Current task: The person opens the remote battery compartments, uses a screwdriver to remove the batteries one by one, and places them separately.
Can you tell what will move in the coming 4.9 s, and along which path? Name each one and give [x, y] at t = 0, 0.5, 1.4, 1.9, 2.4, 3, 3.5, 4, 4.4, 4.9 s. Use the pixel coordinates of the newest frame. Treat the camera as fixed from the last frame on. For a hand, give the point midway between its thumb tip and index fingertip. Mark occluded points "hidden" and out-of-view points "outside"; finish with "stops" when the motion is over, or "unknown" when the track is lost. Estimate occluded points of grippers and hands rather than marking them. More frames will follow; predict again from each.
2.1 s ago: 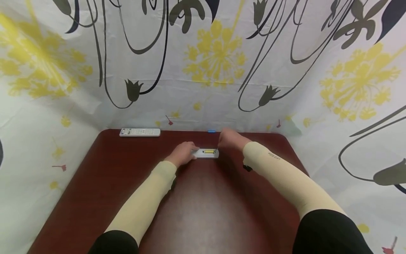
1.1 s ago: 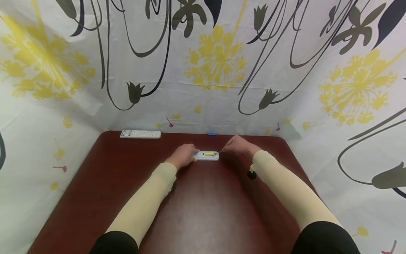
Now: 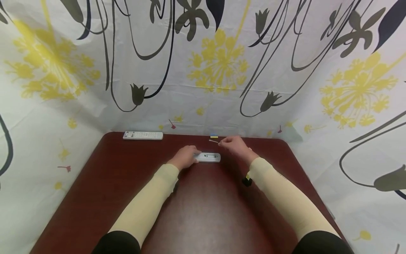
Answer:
yellow-handled screwdriver: [220, 143] [222, 144] [225, 150] [230, 150] [234, 152] [239, 153] [244, 155] [249, 159] [253, 162] [255, 165]
right hand: [223, 145] [223, 146] [228, 152] [233, 152] [238, 153] [242, 153] [247, 155] [253, 160] [256, 162] [257, 163]

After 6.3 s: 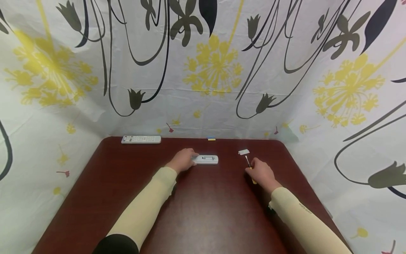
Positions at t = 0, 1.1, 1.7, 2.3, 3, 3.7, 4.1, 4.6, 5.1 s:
yellow-handled screwdriver: [251, 171] [251, 172] [251, 172] [249, 168] [247, 162] stops
left hand: [201, 159] [201, 159] [201, 159] [194, 162] [183, 169] [155, 149] [147, 144] [146, 141] [146, 141]
right hand: [253, 169] [254, 171] [254, 168] [239, 166] [231, 168] [231, 171] [231, 172] [233, 174] [233, 176]

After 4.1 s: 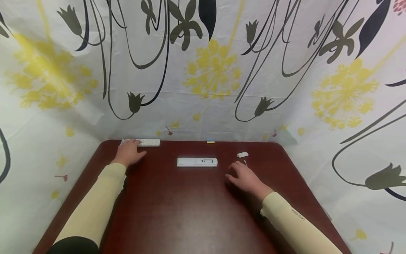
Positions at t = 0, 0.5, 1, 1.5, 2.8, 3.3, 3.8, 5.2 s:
white remote control: [141, 143] [141, 143] [143, 142] [143, 144] [146, 147] [148, 147] [150, 147] [175, 153]
left hand: [146, 147] [145, 144] [145, 144] [143, 146] [147, 149] [149, 150] [151, 148] [176, 155]

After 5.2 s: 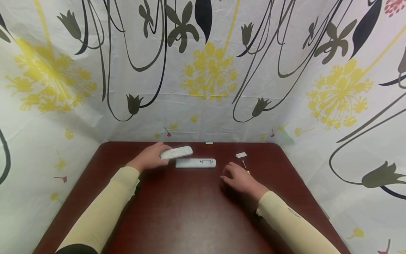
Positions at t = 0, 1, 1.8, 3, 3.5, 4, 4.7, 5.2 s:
white remote control: [173, 154] [193, 167] [199, 171] stops
left hand: [174, 156] [193, 169] [200, 173] [205, 173] stops
right hand: [226, 177] [220, 174] [211, 173] [208, 174] [207, 175] [208, 174] [210, 176] [212, 176]

